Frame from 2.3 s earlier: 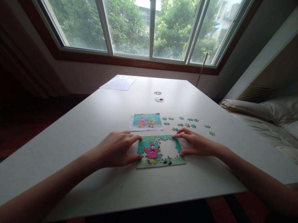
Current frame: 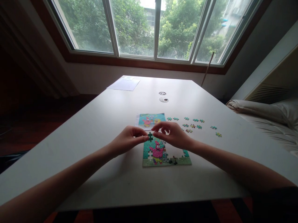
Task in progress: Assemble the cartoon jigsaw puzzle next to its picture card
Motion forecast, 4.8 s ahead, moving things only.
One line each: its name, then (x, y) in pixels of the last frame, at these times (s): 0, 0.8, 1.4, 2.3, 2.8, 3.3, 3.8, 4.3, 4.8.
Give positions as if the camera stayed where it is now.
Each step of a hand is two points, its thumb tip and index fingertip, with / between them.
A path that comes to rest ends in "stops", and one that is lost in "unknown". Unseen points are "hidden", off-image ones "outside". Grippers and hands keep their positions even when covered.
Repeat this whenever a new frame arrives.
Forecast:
cartoon jigsaw puzzle board: (166, 151) (166, 151) (166, 151) (166, 151) (164, 150) (163, 150) (158, 150) stops
teal jigsaw piece: (150, 136) (150, 156) (149, 155) (147, 155) (147, 155) (147, 155) hidden hidden hidden
left hand: (151, 138)/(149, 141) (145, 143)/(142, 141) (147, 153)/(141, 149) (140, 155)/(149, 160) (141, 157)/(149, 156) (143, 161)/(147, 137) (144, 161)/(148, 142) (146, 167)/(156, 150) (146, 166)/(157, 149)
right hand: (153, 135)/(152, 132) (153, 157)/(153, 151) (171, 148)/(170, 145) (181, 147)/(176, 140) (187, 159)/(178, 137) (186, 159)/(177, 136) (181, 160)/(174, 136) (185, 150)/(178, 133) (215, 122)/(214, 122)

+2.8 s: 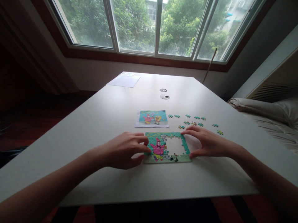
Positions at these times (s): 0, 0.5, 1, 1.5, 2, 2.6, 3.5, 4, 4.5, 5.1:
cartoon jigsaw puzzle board: (167, 147) (166, 148) (160, 148) stops
teal-green jigsaw piece: (215, 125) (215, 125) (215, 125) (215, 125) (215, 125) (215, 128) (192, 123) (168, 134) (165, 132) (162, 140)
left hand: (143, 154)/(151, 154) (145, 158)/(149, 134) (146, 158)/(150, 139) (148, 165)/(158, 147) (148, 164)/(159, 147) (148, 163)/(159, 147) (156, 142)/(156, 142) (168, 134)/(165, 138) (165, 131)/(163, 135) (152, 140)/(155, 141)
right hand: (190, 157)/(180, 134) (189, 157)/(180, 133) (184, 158)/(176, 134) (188, 148)/(181, 131) (219, 120)/(218, 119) (216, 133)/(217, 134) (195, 126)/(193, 123) (169, 134)/(170, 132) (167, 138)/(166, 130) (165, 142)/(165, 137)

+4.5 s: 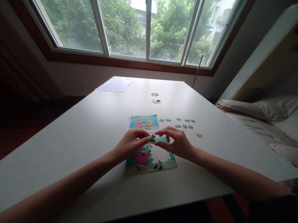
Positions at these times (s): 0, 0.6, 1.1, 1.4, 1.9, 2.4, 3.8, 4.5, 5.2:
teal-green jigsaw piece: (153, 139) (151, 147) (150, 148) (150, 148) (149, 149) (149, 149) (153, 147) stops
left hand: (153, 138)/(152, 142) (141, 148)/(145, 148) (141, 150)/(145, 151) (142, 150)/(145, 151) (142, 151)/(146, 151) (142, 151)/(146, 151) (145, 167)/(154, 148) (139, 171)/(149, 144) (139, 170)/(150, 143)
right hand: (156, 145)/(155, 136) (155, 149)/(155, 144) (155, 150)/(154, 144) (154, 149)/(152, 146) (152, 148)/(152, 146) (152, 148)/(152, 146) (175, 155)/(168, 143) (199, 124)/(198, 124) (197, 136)/(196, 133)

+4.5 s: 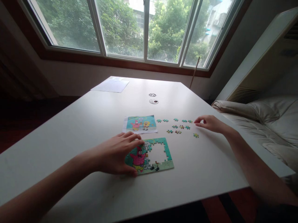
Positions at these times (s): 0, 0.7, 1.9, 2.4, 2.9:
yellow-green jigsaw piece: (196, 135) (191, 134) (189, 133) stops
right hand: (195, 124)/(195, 125) (193, 136)/(193, 134) (191, 133)/(190, 132) (192, 127)/(192, 128) (187, 124)/(185, 124)

